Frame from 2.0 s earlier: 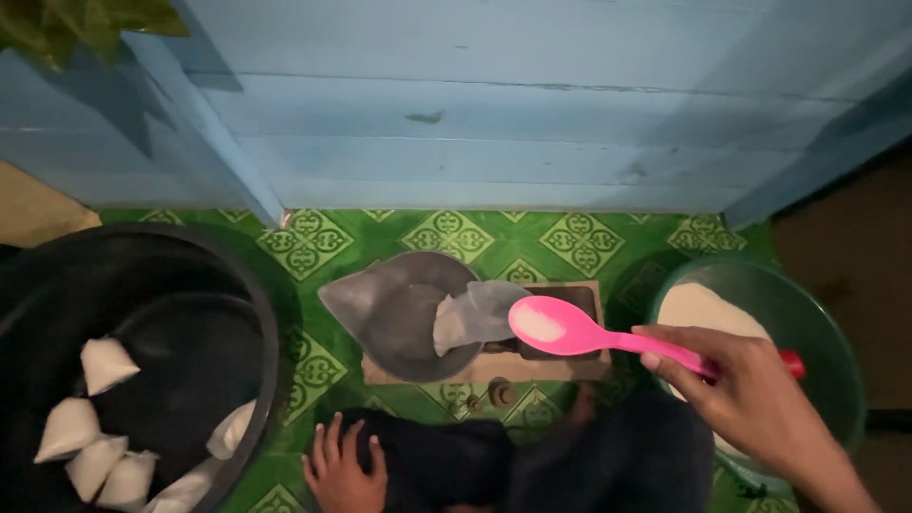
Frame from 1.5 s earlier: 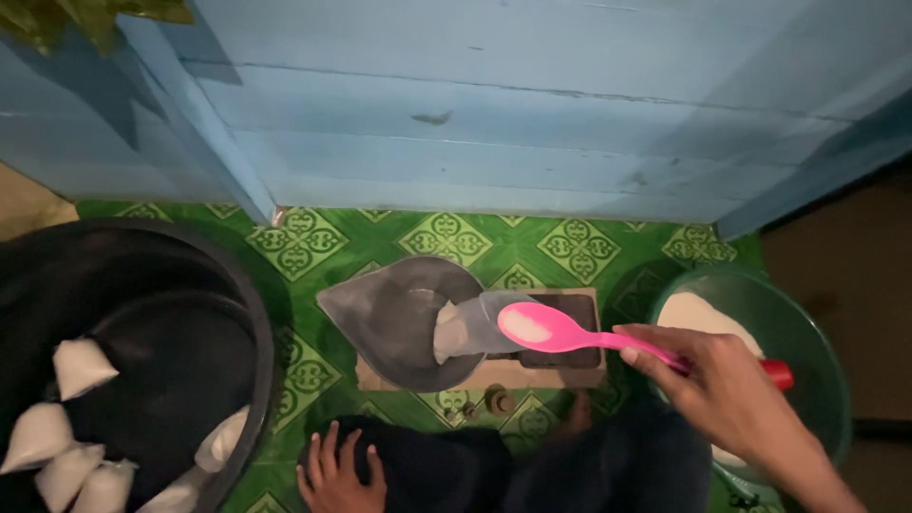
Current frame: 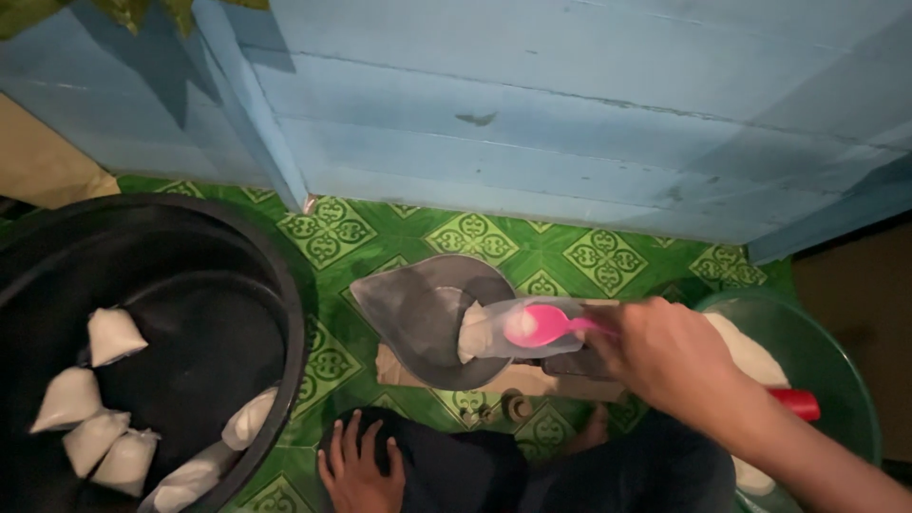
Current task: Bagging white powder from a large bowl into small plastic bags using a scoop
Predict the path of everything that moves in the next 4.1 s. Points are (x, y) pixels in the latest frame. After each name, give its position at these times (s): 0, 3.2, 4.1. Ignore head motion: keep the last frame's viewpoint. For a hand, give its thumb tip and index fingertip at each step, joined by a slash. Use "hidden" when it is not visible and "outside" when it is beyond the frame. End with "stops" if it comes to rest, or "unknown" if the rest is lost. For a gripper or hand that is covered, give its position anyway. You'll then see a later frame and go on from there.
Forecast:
pink plastic spoon: (561, 325) (735, 385) (738, 408)
right hand: (587, 334)/(615, 336) (750, 426)/(743, 410) (747, 451)/(744, 426)

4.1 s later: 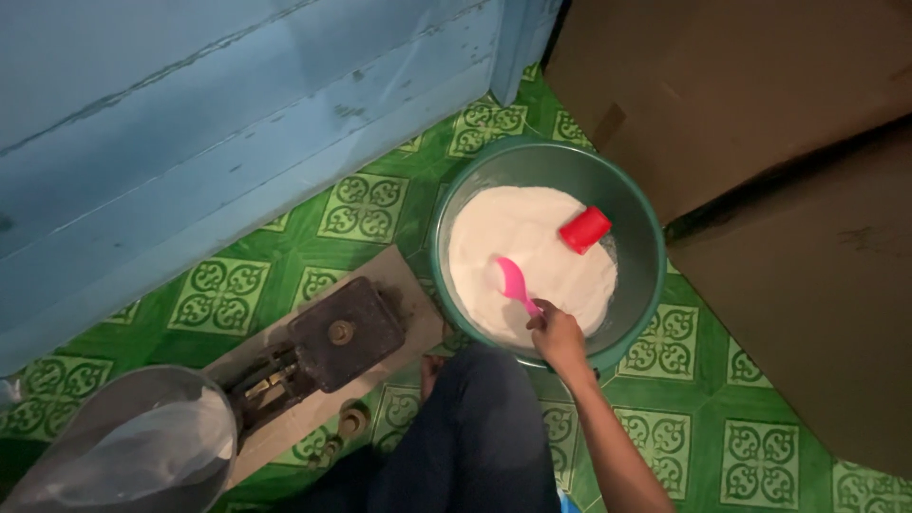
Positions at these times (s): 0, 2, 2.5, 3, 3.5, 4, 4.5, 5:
pink plastic spoon: (519, 292) (394, 397) (169, 512) (115, 510) outside outside outside outside
right hand: (540, 329)/(534, 303) (444, 422)/(435, 383) outside/(216, 479) outside/(150, 490) outside/(141, 495) outside outside/(76, 505) outside/(101, 487)

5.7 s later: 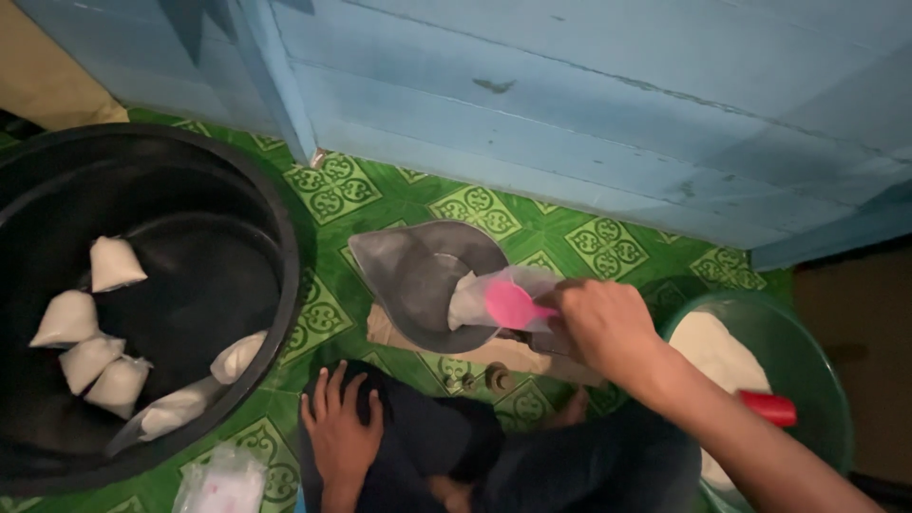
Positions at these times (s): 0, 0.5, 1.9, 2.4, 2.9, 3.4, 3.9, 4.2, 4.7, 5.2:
pink plastic spoon: (530, 309) (568, 306) (718, 446) (718, 457) (722, 449) (714, 430) (723, 399) (721, 375) (712, 364) (712, 378)
left hand: (373, 395)/(365, 376) (374, 396)/(366, 377) (388, 393)/(361, 393) (459, 487)/(441, 473) (589, 458)/(584, 443) (517, 408)/(508, 410) (529, 416)/(526, 410) (552, 411)/(535, 389) (544, 401)/(541, 403) (572, 391)/(561, 408)
right hand: (554, 317)/(570, 321) (603, 330)/(593, 306) (720, 478)/(726, 463) (717, 485)/(725, 468) (723, 481)/(728, 463) (710, 462)/(722, 444) (720, 437)/(727, 418) (721, 416)/(727, 390) (715, 394)/(715, 376) (712, 411)/(716, 391)

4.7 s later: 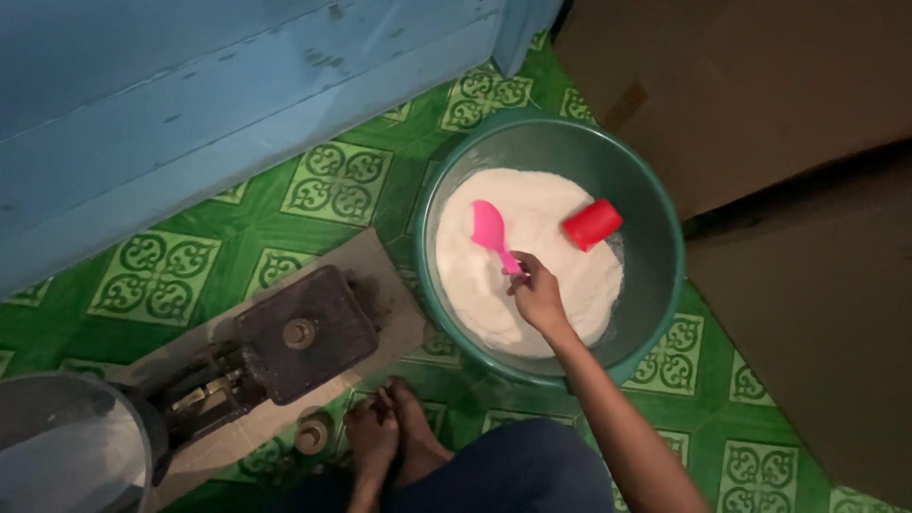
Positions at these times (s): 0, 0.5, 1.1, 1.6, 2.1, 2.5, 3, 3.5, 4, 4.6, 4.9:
pink plastic spoon: (499, 245) (509, 260) (526, 268) (545, 282) (513, 324) (303, 498) outside outside outside outside outside
left hand: (385, 408)/(389, 407) (385, 393)/(390, 416) (381, 396)/(384, 410) (383, 408)/(376, 411) (374, 396)/(378, 423) (380, 383)/(386, 406) (374, 388)/(374, 396) (373, 394)/(379, 398) (371, 401)/(367, 406) (370, 393)/(362, 400) (411, 387)/(402, 377)
right hand: (520, 277)/(512, 254) (529, 297)/(522, 269) (546, 300)/(544, 275) (572, 318)/(564, 294) (567, 361)/(558, 319) outside/(363, 482) outside outside outside outside outside

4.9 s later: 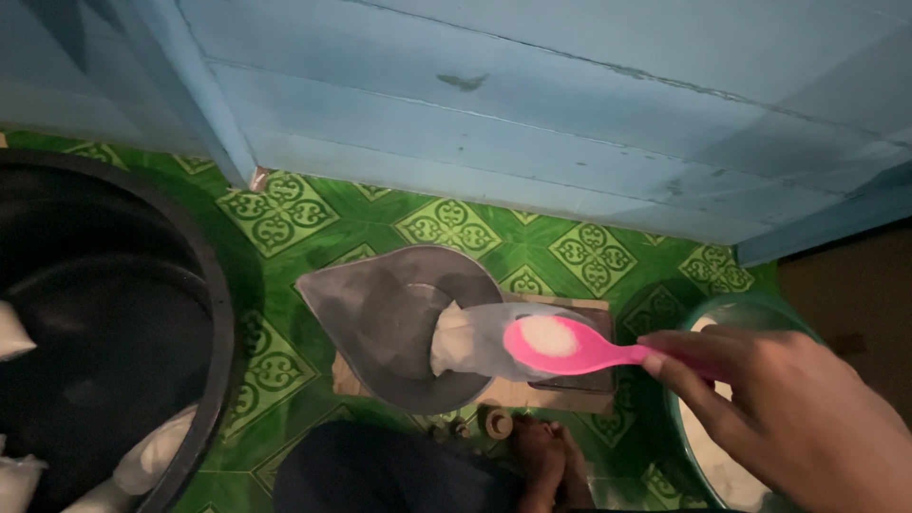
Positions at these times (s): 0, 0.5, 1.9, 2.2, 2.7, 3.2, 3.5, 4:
pink plastic spoon: (603, 353) (595, 349) (586, 347) (642, 358) (838, 384) (860, 420) (766, 434) (729, 401)
left hand: (549, 444)/(545, 430) (548, 432)/(538, 427) (548, 430)/(548, 430) (543, 426)/(537, 426) (549, 422)/(541, 442) (562, 436)/(553, 457) (550, 439)/(543, 444) (555, 445)/(535, 447)
right hand: (651, 365)/(641, 347) (632, 361)/(626, 349) (633, 382)/(612, 342) (698, 393)/(668, 348) (910, 454)/(895, 393) (899, 463)/(883, 449) (792, 474)/(777, 451) (739, 454)/(732, 416)

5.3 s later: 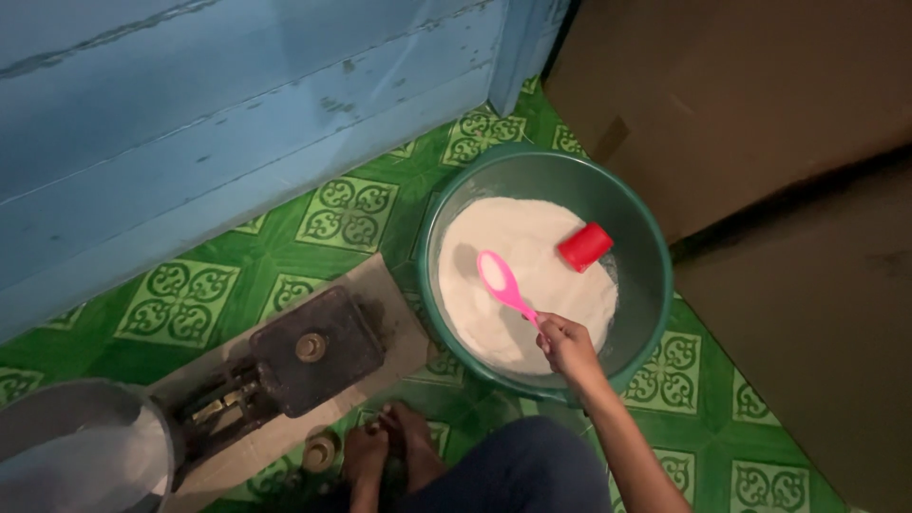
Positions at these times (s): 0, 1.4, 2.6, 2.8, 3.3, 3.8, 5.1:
pink plastic spoon: (512, 296) (258, 455) outside outside outside outside outside
left hand: (381, 434)/(383, 437) (388, 415)/(392, 427) (375, 408)/(387, 417) (387, 411)/(368, 408) (373, 418)/(375, 423) (380, 415)/(381, 415) (375, 415)/(373, 417)
right hand: (540, 320)/(527, 322) (298, 499)/(310, 437) outside outside outside outside outside

